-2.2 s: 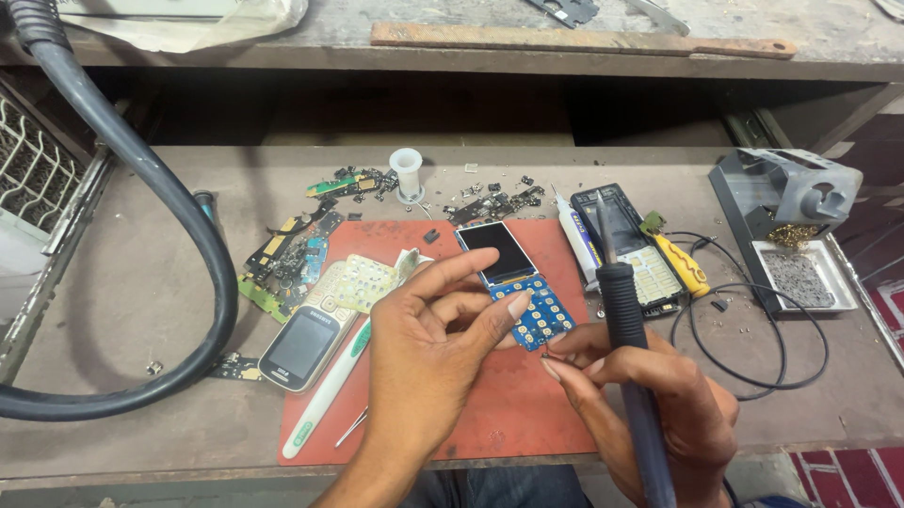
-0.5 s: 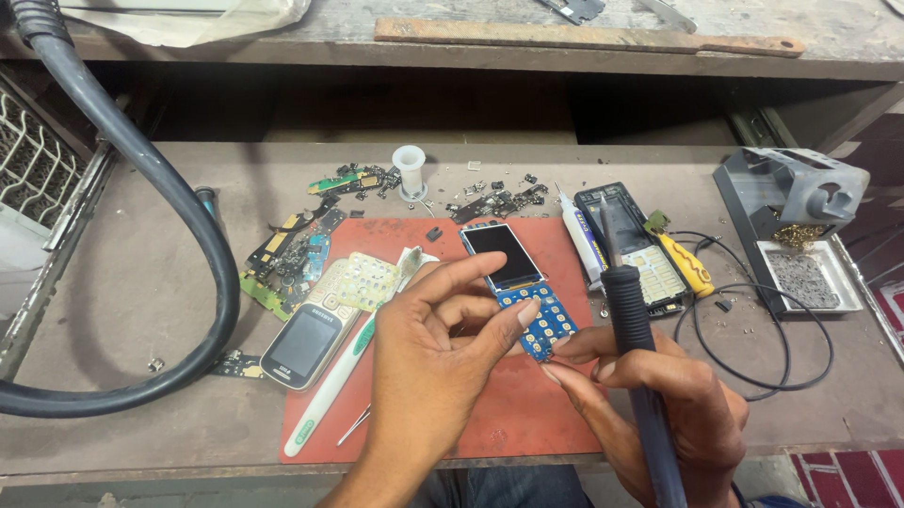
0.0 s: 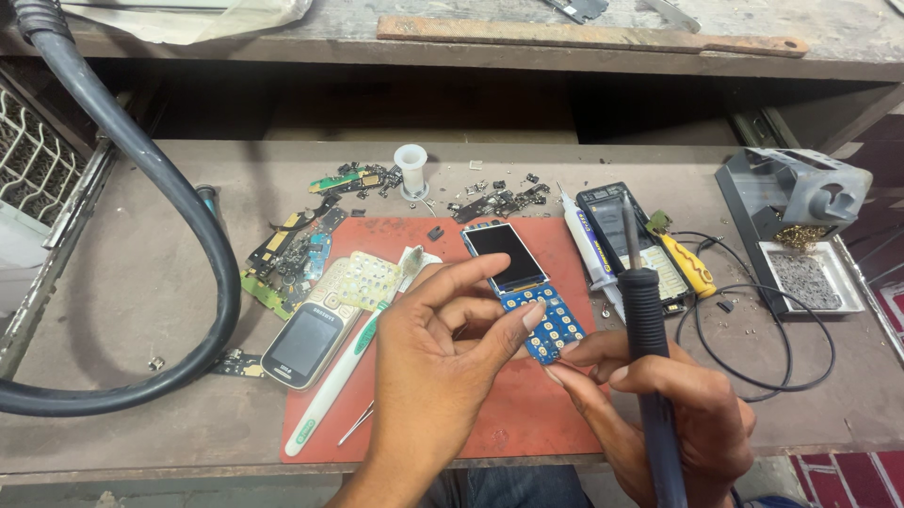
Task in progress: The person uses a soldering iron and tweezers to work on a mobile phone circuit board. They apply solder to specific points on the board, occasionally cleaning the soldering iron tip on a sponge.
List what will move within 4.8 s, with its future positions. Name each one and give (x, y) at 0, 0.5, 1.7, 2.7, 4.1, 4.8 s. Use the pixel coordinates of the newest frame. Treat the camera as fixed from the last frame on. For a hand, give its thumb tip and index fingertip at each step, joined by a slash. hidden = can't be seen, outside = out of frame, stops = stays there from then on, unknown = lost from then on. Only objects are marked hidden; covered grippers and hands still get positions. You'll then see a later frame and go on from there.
blue phone circuit board with screen: (524, 292) (523, 290) (520, 295) (540, 282) (522, 274) (525, 279)
blue and black soldering iron: (654, 395) (660, 388) (645, 411) (679, 368) (731, 409) (755, 383)
left hand: (532, 317)/(508, 259) (533, 321)/(507, 260) (531, 320)/(502, 262) (534, 391)/(531, 278) (513, 366)/(512, 264) (511, 371)/(516, 265)
right hand: (554, 373)/(629, 359) (561, 372)/(641, 359) (555, 373)/(624, 380) (585, 352)/(662, 329) (725, 396)/(706, 348) (708, 370)/(680, 338)

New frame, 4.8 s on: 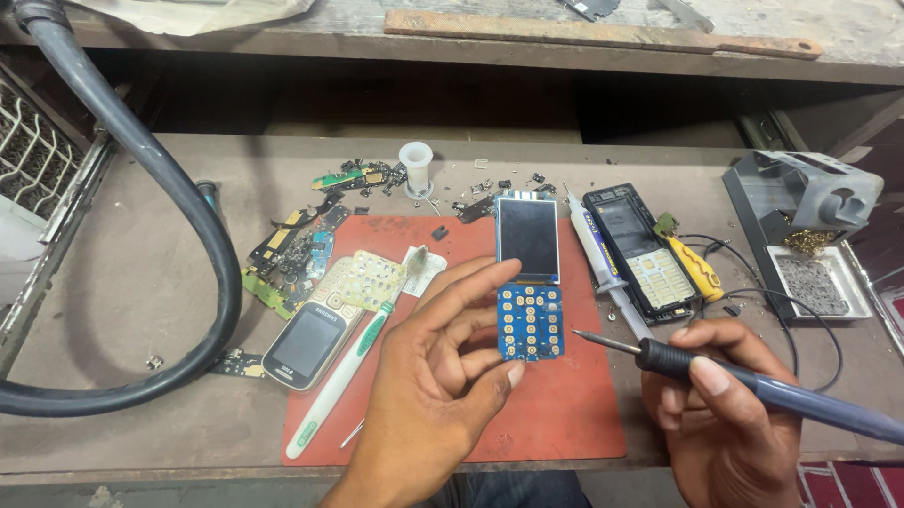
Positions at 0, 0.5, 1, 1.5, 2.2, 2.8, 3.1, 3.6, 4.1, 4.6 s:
blue and black soldering iron: (760, 388) (727, 378) (731, 387) (721, 407) (715, 407) (710, 405) (713, 406) (703, 413) stops
right hand: (712, 374)/(684, 341) (654, 367)/(656, 338) (651, 370)/(661, 348) (628, 393)/(639, 366) (621, 392)/(635, 366) (619, 391)/(633, 366) (624, 390)/(635, 365) (613, 394)/(628, 368) stops

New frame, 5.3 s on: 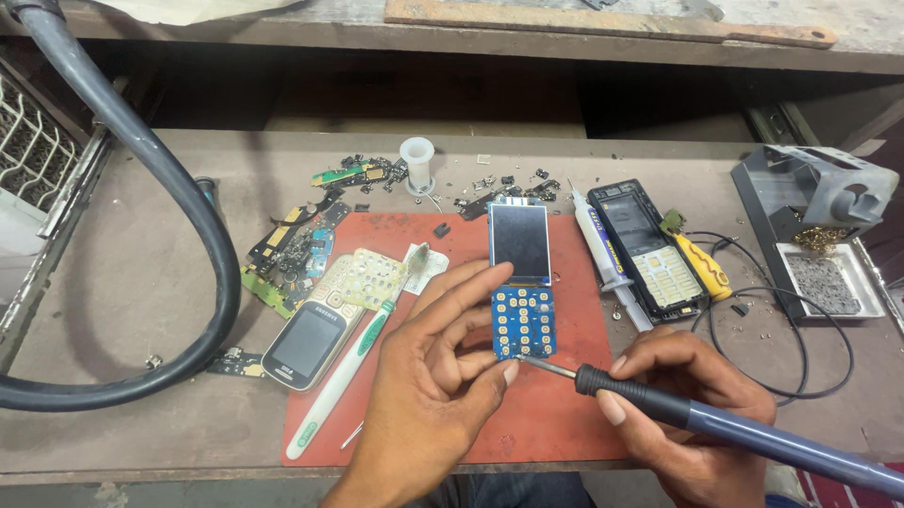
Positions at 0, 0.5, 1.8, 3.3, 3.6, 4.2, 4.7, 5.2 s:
blue and black soldering iron: (702, 419) (704, 420) (704, 423) (727, 411) (732, 402) (728, 401) (734, 401) (734, 404)
left hand: (510, 372)/(513, 269) (510, 372)/(513, 269) (510, 374)/(514, 271) (506, 371)/(509, 273) (509, 360)/(510, 276) (509, 349)/(513, 290) (497, 357)/(510, 289) (492, 357)/(506, 288)
right hand: (610, 397)/(625, 373) (613, 396)/(627, 371) (612, 400)/(625, 374) (643, 386)/(652, 362) (669, 376)/(664, 342) (661, 373)/(658, 336) (671, 377)/(666, 336) (669, 380)/(666, 339)

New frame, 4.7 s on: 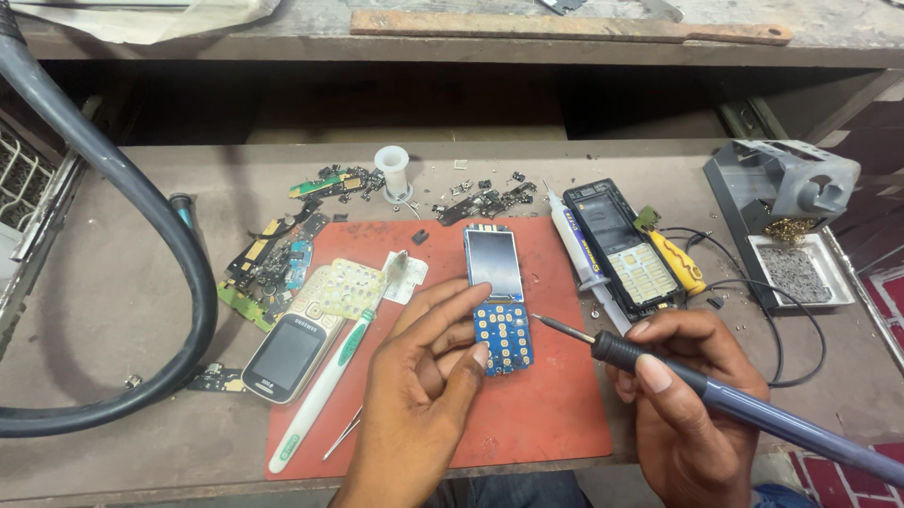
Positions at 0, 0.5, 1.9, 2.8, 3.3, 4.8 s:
blue phone circuit board with screen: (497, 301) (496, 298) (506, 311) (518, 321) (522, 326) (507, 313)
blue and black soldering iron: (715, 392) (715, 396) (715, 388) (642, 367) (632, 366) (690, 355)
left hand: (482, 360)/(493, 292) (478, 360)/(489, 291) (486, 371)/(469, 267) (514, 385)/(491, 276) (525, 387)/(499, 283) (496, 363)/(480, 281)
right hand: (653, 371)/(647, 332) (652, 375)/(648, 334) (678, 345)/(640, 315) (550, 355)/(594, 286) (533, 351)/(587, 275) (740, 317)/(634, 282)

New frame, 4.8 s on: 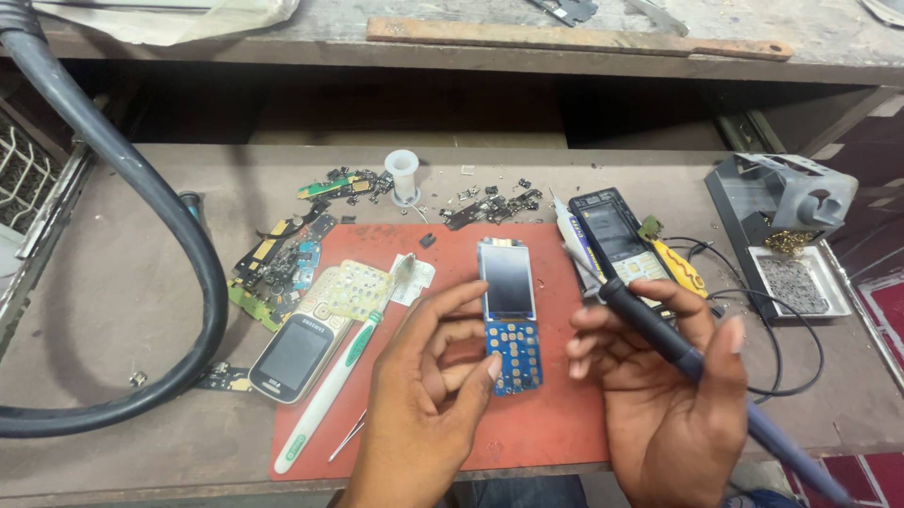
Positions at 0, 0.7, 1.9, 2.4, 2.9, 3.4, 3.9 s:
blue phone circuit board with screen: (510, 317) (488, 309) (537, 304) stops
blue and black soldering iron: (691, 363) (706, 369) outside (900, 304) outside stops
left hand: (499, 367)/(484, 285) (471, 350)/(468, 279) (691, 254)/(725, 181) (733, 246)/(751, 176) (741, 237)/(752, 185) stops
right hand: (741, 326)/(636, 289) (673, 328)/(642, 295) (862, 290)/(832, 286) (824, 248)/(821, 260) (834, 251)/(825, 259) (833, 244)/(823, 251) (836, 252)/(822, 260)

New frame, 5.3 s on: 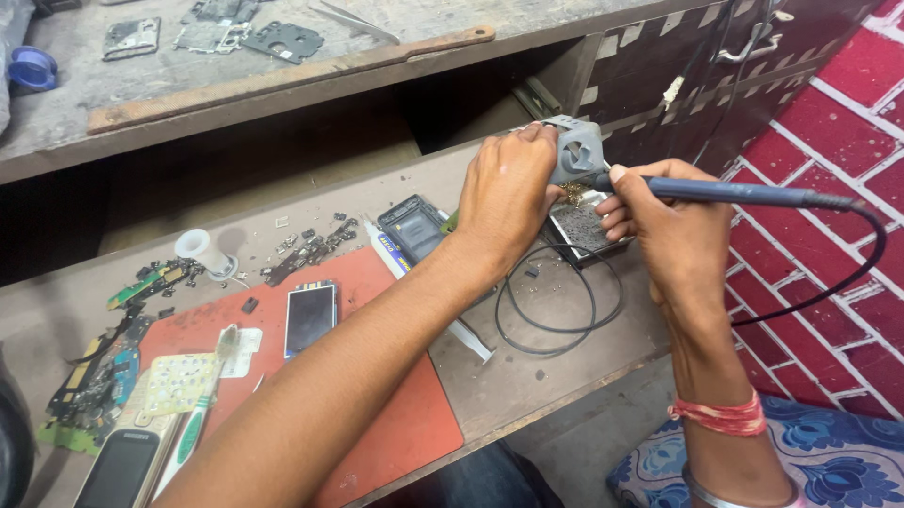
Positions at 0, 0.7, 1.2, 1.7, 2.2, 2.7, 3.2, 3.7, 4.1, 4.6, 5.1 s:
blue phone circuit board with screen: (308, 334) (308, 334) (308, 334) (308, 334) (308, 334) (308, 334) (308, 350) (306, 332) (307, 361) (315, 372) (313, 377)
blue and black soldering iron: (689, 190) (695, 204) (718, 213) (781, 225) (739, 250) (596, 282) (485, 314) (483, 313) (479, 303) (472, 303) (470, 303)
left hand: (558, 195)/(549, 139) (558, 194)/(551, 140) (561, 197)/(555, 138) (564, 200)/(551, 145) (486, 185)/(513, 152) (289, 250)/(302, 240) (381, 350)/(292, 272) (368, 339)/(303, 258) (360, 366)/(360, 295) (351, 365)/(372, 308) (327, 363)/(358, 298)
right hand: (621, 170)/(618, 179) (631, 180)/(623, 193) (662, 191)/(647, 203) (738, 195)/(711, 218) (692, 221)/(659, 241) (543, 243)/(511, 240) (421, 323)/(414, 267) (419, 326)/(421, 260) (409, 317)/(418, 242) (400, 327)/(412, 244) (392, 328)/(410, 240)

